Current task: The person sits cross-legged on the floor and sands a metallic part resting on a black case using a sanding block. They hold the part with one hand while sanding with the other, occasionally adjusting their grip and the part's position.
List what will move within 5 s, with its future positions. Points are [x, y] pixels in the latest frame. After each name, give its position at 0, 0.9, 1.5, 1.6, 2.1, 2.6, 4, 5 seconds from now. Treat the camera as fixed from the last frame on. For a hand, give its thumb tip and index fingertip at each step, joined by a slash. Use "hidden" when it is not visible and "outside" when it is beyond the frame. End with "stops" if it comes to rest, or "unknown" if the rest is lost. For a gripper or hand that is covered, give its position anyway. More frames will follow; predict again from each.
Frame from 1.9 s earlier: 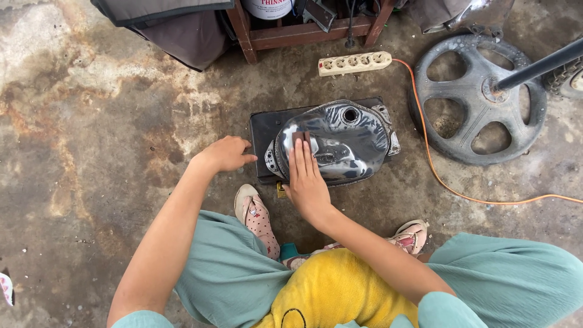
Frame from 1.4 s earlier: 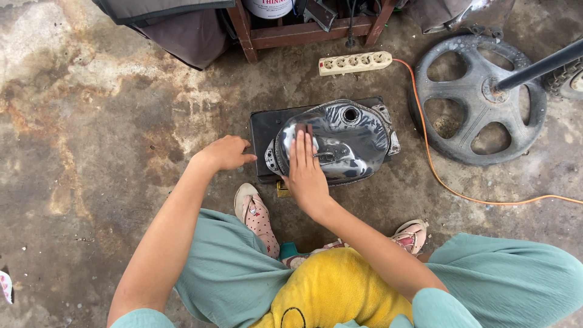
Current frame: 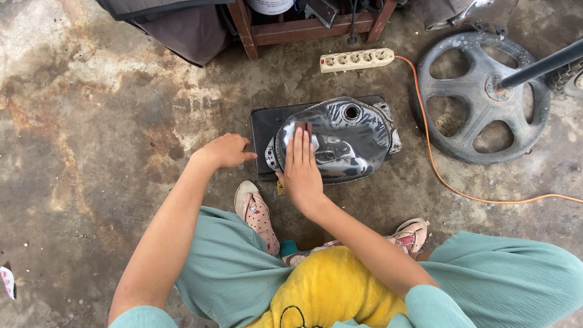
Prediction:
brown sanding block: [302, 137] [301, 137] [302, 139] [306, 149] [305, 141] [303, 149] [292, 137] [292, 140]
right hand: [279, 173]/[291, 137] [280, 175]/[290, 138] [286, 177]/[293, 142] [291, 188]/[296, 152] [293, 177]/[296, 144] [291, 181]/[293, 153] [280, 175]/[283, 139] [280, 179]/[281, 143]

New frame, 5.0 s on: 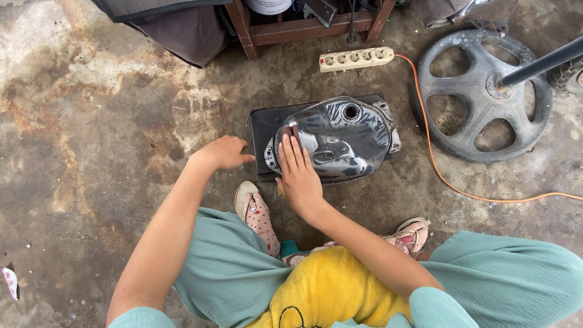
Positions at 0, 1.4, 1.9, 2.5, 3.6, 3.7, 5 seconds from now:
right hand: [280, 179]/[281, 143] [278, 177]/[283, 139] [278, 181]/[285, 143] [267, 179]/[281, 140] [274, 181]/[277, 147] [274, 164]/[279, 130] [272, 154]/[281, 118]

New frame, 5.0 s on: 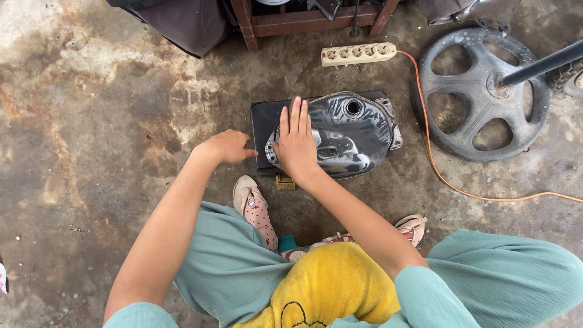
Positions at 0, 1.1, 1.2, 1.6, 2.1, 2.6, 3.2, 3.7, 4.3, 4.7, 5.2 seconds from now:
brown sanding block: hidden [288, 138] [288, 133] [291, 132] [287, 133] [287, 127] [288, 128] [292, 125] hidden hidden hidden
right hand: [275, 146]/[285, 109] [278, 172]/[278, 135] [277, 167]/[280, 130] [273, 169]/[282, 129] [275, 170]/[280, 130] [277, 161]/[280, 123] [277, 165]/[280, 125] [273, 164]/[283, 123] [266, 157]/[281, 119] [277, 175]/[281, 139] [277, 166]/[282, 128]

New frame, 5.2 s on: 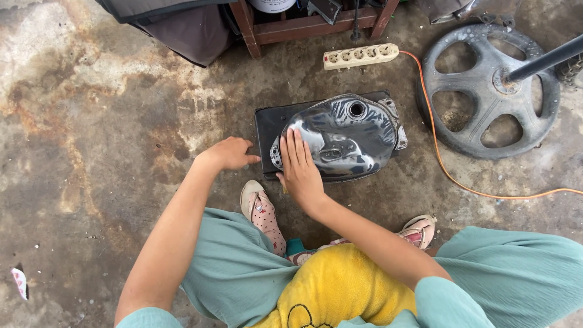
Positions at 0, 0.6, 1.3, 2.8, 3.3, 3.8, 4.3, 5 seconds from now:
brown sanding block: hidden hidden hidden hidden hidden [323, 169] [353, 165] [348, 160]
left hand: [259, 158]/[248, 147] [260, 160]/[247, 149] [260, 159]/[248, 148] [260, 160]/[249, 150] [270, 139]/[266, 113] [312, 150]/[319, 134] [315, 155]/[322, 145] [312, 150]/[322, 143]
right hand: [280, 172]/[283, 134] [277, 168]/[285, 128] [276, 148]/[292, 111] [275, 160]/[288, 119] [277, 174]/[282, 134] [324, 188]/[311, 172] [347, 179]/[334, 168] [342, 176]/[331, 168]

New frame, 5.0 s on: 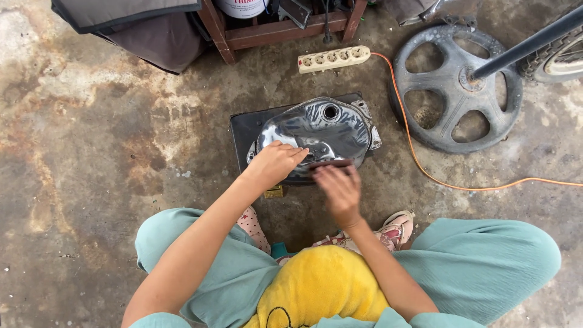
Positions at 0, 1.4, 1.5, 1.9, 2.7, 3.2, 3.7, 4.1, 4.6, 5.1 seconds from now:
brown sanding block: [331, 166] [317, 180] [317, 180] [317, 180] [317, 180] [317, 180] [317, 180] [317, 180] [317, 180] [312, 151]
teal plastic stool: [280, 250] [280, 250] [280, 250] [288, 248] [300, 245] [300, 238] [294, 240] [296, 234] [310, 234] [310, 234]
left hand: [296, 157]/[306, 150] [304, 195]/[294, 192] [308, 239]/[288, 232] [313, 250]/[297, 252] [298, 251]/[284, 254] [298, 251]/[294, 246] [299, 245]/[301, 242] [309, 244]/[310, 233] [299, 204]/[293, 203] [267, 141]/[270, 134]
right hand: [327, 181]/[315, 174] [361, 207]/[365, 207] [362, 217]/[368, 219] [360, 227]/[364, 230] [327, 254]/[333, 251] [317, 256]/[323, 250] [316, 256]/[320, 247] [318, 248]/[329, 243] [318, 195]/[318, 192] [298, 170]/[292, 152]

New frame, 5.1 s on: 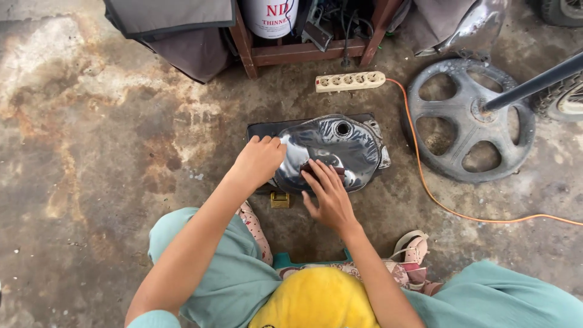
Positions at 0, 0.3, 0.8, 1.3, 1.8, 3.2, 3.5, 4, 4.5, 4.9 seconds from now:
brown sanding block: [323, 170] [336, 169] [347, 169] [359, 164] [358, 171] [333, 175] [367, 170] [350, 173] [337, 175] [344, 174]
left hand: [277, 155]/[281, 148] [286, 157]/[297, 144] [298, 166]/[311, 155] [304, 166]/[312, 158] stops
right hand: [306, 187]/[302, 168] [331, 178]/[321, 167] [342, 183]/[332, 171] [351, 179]/[339, 168] [352, 185]/[339, 175] [334, 188]/[320, 180] [360, 183]/[348, 172] [346, 187]/[333, 177] [337, 188]/[324, 180] [340, 186]/[328, 177]

